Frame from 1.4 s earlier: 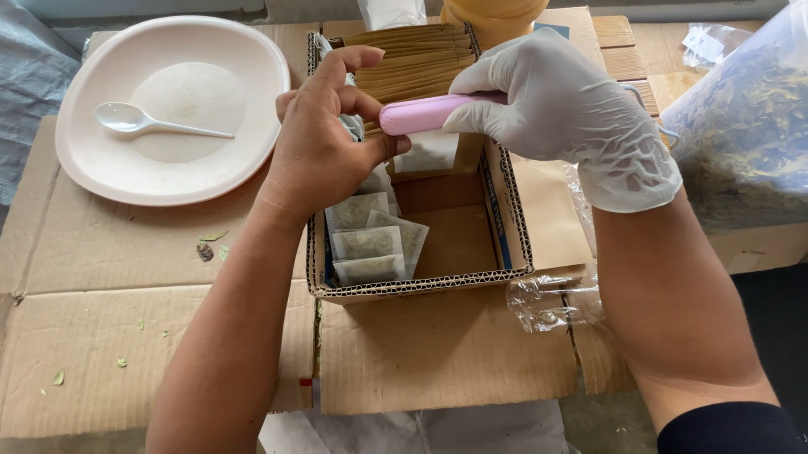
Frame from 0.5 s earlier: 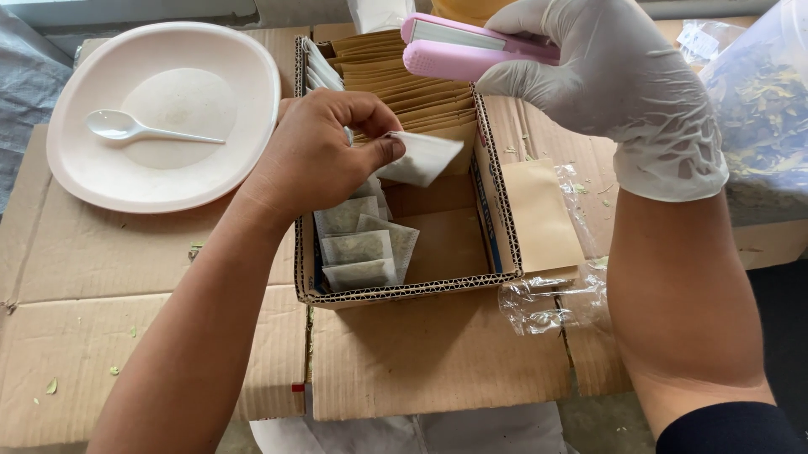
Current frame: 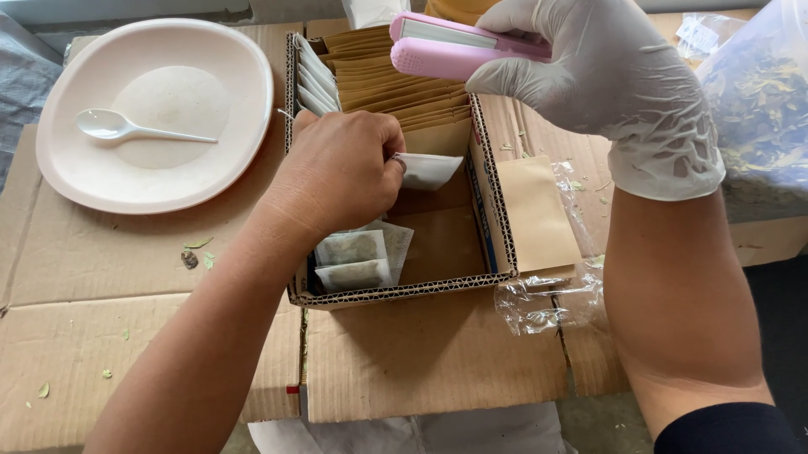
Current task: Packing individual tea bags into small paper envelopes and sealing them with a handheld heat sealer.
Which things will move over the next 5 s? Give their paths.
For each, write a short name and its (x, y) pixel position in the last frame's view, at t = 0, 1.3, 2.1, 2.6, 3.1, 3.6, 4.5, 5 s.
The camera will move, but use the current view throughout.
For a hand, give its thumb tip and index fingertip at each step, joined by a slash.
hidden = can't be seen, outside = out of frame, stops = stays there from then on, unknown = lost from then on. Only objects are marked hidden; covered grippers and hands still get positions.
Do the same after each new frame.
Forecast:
pink handheld heat sealer: (470, 50) (464, 63) (523, 93) (566, 105) (557, 119) (571, 128) (572, 136) (531, 140)
white tea bag with string: (427, 170) (436, 155) stops
small brown paper envelope: (537, 213) (537, 213) (537, 213) (537, 213) (537, 213) (537, 213) (544, 206) (588, 66)
left hand: (388, 159)/(393, 174) (405, 143)/(372, 91) (482, 117)/(469, 89) (544, 121)/(511, 101) (512, 133)/(506, 117) (530, 166)/(534, 141) (520, 142)/(529, 144) (530, 42)/(516, 23)
right hand: (470, 80)/(481, 62) (467, 86)/(474, 66) (516, 126)/(544, 103) (551, 131)/(607, 115) (551, 142)/(546, 102) (560, 134)/(526, 111) (563, 119)/(531, 103) outside/(585, 21)

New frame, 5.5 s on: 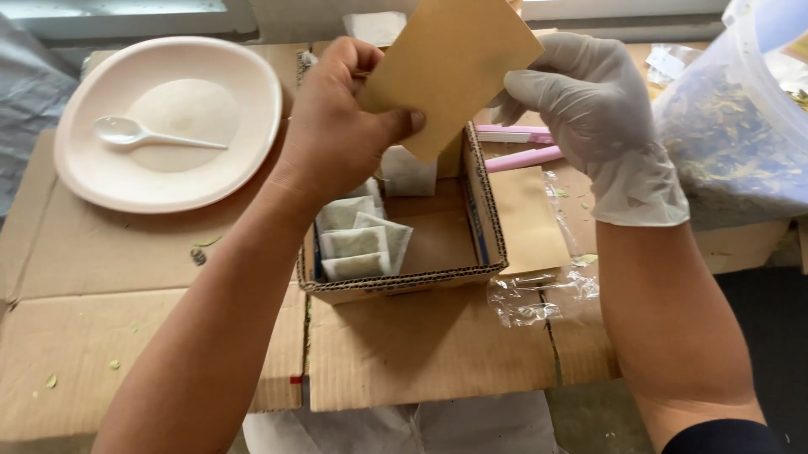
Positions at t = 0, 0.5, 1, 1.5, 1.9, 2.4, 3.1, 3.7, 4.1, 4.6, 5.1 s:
small brown paper envelope: (451, 69) (386, 134) (386, 178) (393, 185) (390, 157) (396, 167) (400, 176) (408, 179) (403, 170) (400, 168) (414, 173)
left hand: (422, 118)/(389, 75) (424, 148)/(380, 42) (363, 166)/(355, 132) (390, 185)/(371, 121) (417, 186)/(369, 68) (455, 196)/(372, 82) (411, 148)/(381, 92) (419, 151)/(382, 109) (418, 146)/(377, 110) (416, 141)/(370, 115) (407, 140)/(384, 100)
right hand: (509, 80)/(494, 61) (455, 118)/(452, 140) (432, 150)/(417, 132) (432, 132)/(414, 105) (433, 111)/(410, 68) (433, 128)/(407, 82) (440, 122)/(414, 78) (448, 121)/(413, 84) (447, 124)/(411, 79) (445, 132)/(413, 74) (442, 117)/(423, 79)

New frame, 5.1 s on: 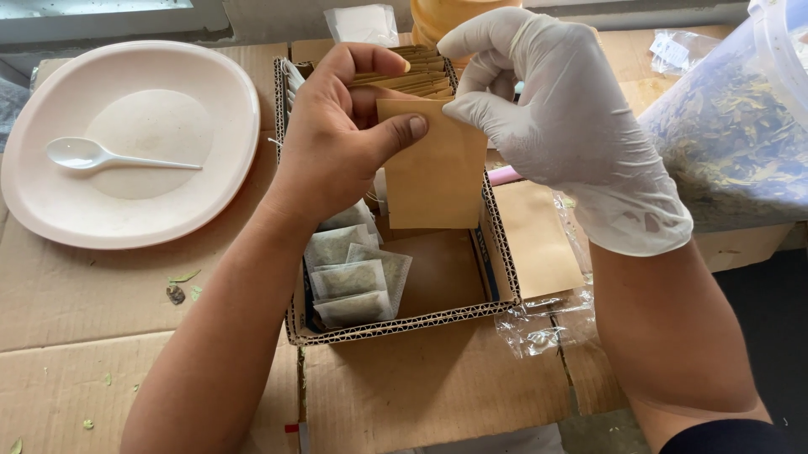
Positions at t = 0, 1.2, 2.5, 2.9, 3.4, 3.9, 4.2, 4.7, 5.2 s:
left hand: (423, 125)/(399, 77) (432, 122)/(398, 83) (421, 110)/(420, 107) (421, 110)/(417, 110) (415, 113)/(414, 115) stops
right hand: (465, 99)/(445, 55) (435, 109)/(440, 71) (443, 120)/(434, 71) (442, 121)/(430, 75) stops

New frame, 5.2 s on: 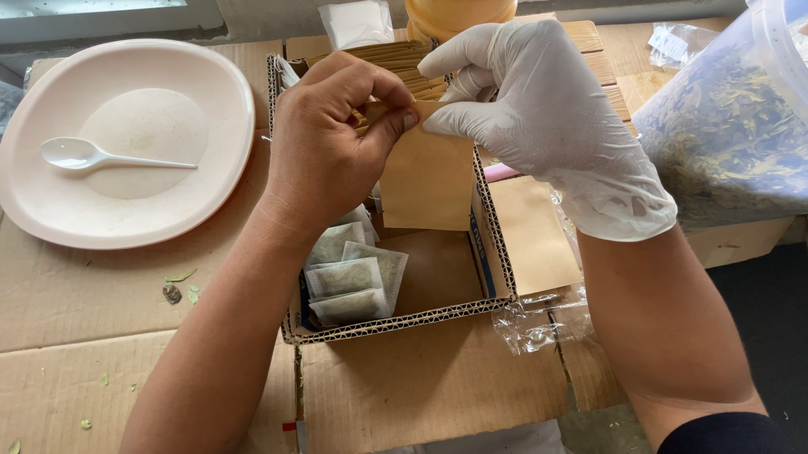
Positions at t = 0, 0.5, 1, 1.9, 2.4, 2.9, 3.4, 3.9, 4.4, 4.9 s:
small brown paper envelope: (427, 165) (426, 167) (432, 168) (422, 159) (413, 168) (415, 156) (423, 159) (429, 158) (419, 171) (410, 115)
left hand: (411, 116)/(408, 113) (411, 119)/(407, 114) (410, 119)/(399, 112) (409, 107)/(401, 74) (423, 114)/(372, 93) (425, 129)/(393, 57) (428, 130)/(397, 99) (416, 135)/(402, 122) (424, 138)/(410, 125) (463, 183)/(382, 12)
right hand: (432, 120)/(420, 73) (434, 120)/(418, 72) (426, 121)/(415, 72) (429, 109)/(425, 72) (405, 126)/(405, 67) (428, 111)/(419, 61) (426, 112)/(423, 56) (417, 128)/(418, 55) (434, 126)/(415, 52) (462, 79)/(452, 71)

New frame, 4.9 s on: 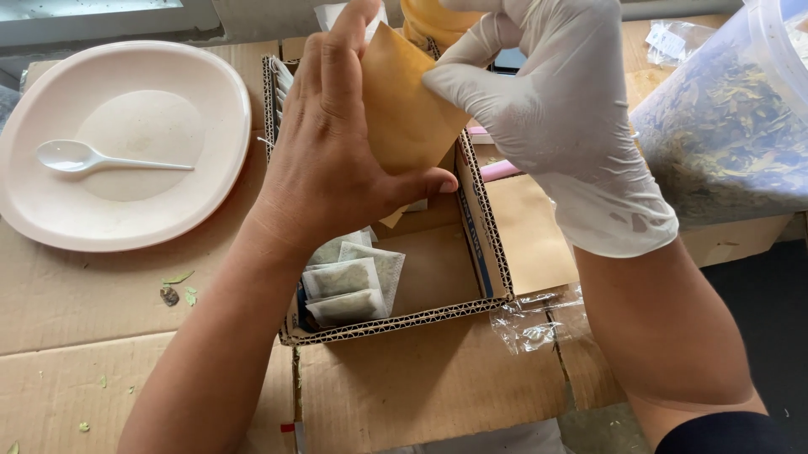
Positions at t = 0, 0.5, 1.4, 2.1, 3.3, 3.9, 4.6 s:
small brown paper envelope: (404, 113) (399, 104) (404, 104) (403, 100) (414, 86) stops
left hand: (459, 182)/(374, 10) (428, 167)/(371, 16) (423, 172)/(388, 35) (419, 172)/(387, 31) (423, 173)/(386, 30) (425, 188)/(392, 39) (429, 189)/(382, 35)
right hand: (455, 77)/(445, 68) (437, 96)/(416, 86) (435, 85)/(441, 84) (436, 107)/(397, 7) (434, 86)/(446, 79) (433, 73)/(435, 59) (440, 86)/(456, 77)

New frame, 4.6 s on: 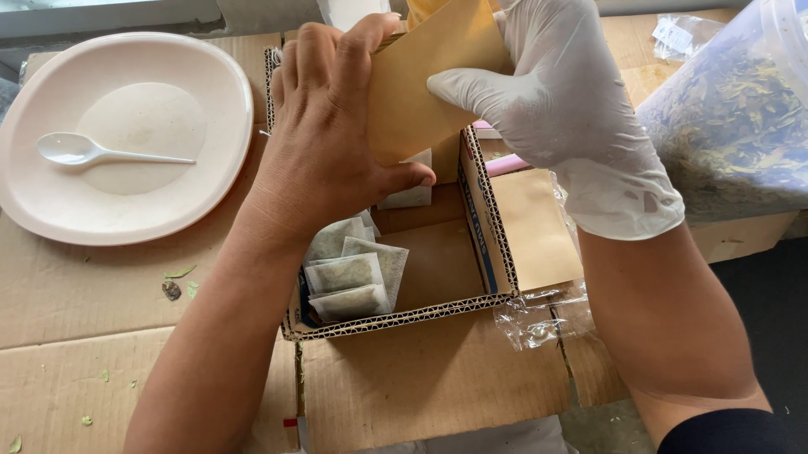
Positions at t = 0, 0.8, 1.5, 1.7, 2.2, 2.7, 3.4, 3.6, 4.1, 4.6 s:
small brown paper envelope: (427, 83) (426, 78) (426, 75) (431, 79) (417, 69) (419, 68) (424, 73) (410, 74) stops
left hand: (433, 186)/(388, 29) (427, 174)/(396, 36) (430, 154)/(381, 5) (428, 143)/(371, 2) (420, 140)/(411, 4) (431, 148)/outside (469, 174)/(377, 4) (439, 155)/(372, 25) (446, 147)/(371, 33) (445, 137)/(381, 43)
right hand: (446, 82)/(463, 72) (438, 96)/(412, 13) (434, 102)/(405, 11) (444, 132)/outside (448, 123)/(418, 82) (451, 113)/(467, 124) (401, 87)/(412, 3) (419, 101)/outside (434, 93)/(439, 60) (420, 89)/(448, 78)

